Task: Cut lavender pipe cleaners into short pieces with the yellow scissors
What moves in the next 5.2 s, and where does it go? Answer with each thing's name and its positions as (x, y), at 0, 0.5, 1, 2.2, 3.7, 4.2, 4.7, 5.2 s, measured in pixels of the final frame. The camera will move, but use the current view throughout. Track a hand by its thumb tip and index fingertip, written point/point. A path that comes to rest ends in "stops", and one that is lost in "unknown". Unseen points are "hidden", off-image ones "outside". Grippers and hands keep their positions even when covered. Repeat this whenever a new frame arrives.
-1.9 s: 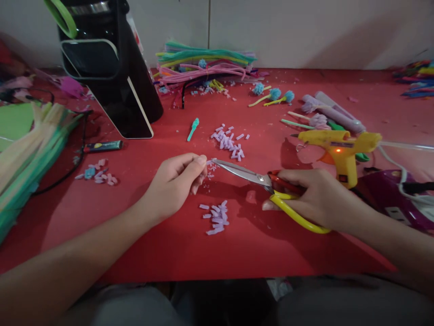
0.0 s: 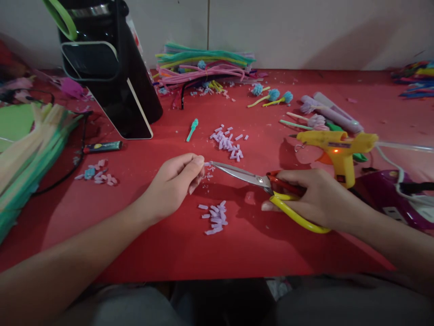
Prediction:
yellow and red handled scissors: (270, 186) (270, 184) (275, 185) (314, 177) (274, 181) (267, 183) stops
short lavender pipe cleaner piece: (207, 164) (208, 165) (213, 204) (210, 201) stops
short lavender pipe cleaner piece: hidden hidden hidden (250, 135) (210, 163) stops
left hand: (159, 151)/(155, 174) (159, 153)/(156, 176) (160, 199)/(162, 201) (198, 146)/(190, 145) (161, 156)/(158, 173) stops
right hand: (216, 201)/(247, 191) (216, 197)/(249, 190) (214, 194)/(250, 187) (225, 173)/(261, 175) (217, 194)/(246, 187) (212, 194)/(244, 189) stops

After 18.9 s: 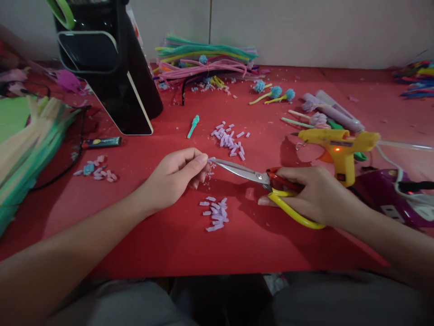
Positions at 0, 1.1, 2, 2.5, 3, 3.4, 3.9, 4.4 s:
yellow and red handled scissors: (269, 182) (279, 176) (287, 196) (286, 196) (283, 191) (279, 183) (275, 178) (269, 180)
short lavender pipe cleaner piece: hidden hidden hidden (249, 149) (220, 164) (213, 162) stops
left hand: (164, 151)/(161, 169) (162, 178)/(153, 185) (190, 145)/(184, 146) (189, 138)/(184, 143) (166, 159)/(158, 156) (162, 156)/(159, 162) (162, 150)/(156, 170) (165, 154)/(158, 170)
right hand: (215, 195)/(245, 188) (220, 184)/(256, 181) (227, 195)/(247, 186) (225, 195)/(246, 187) (223, 194)/(250, 190) (218, 190)/(247, 186) stops

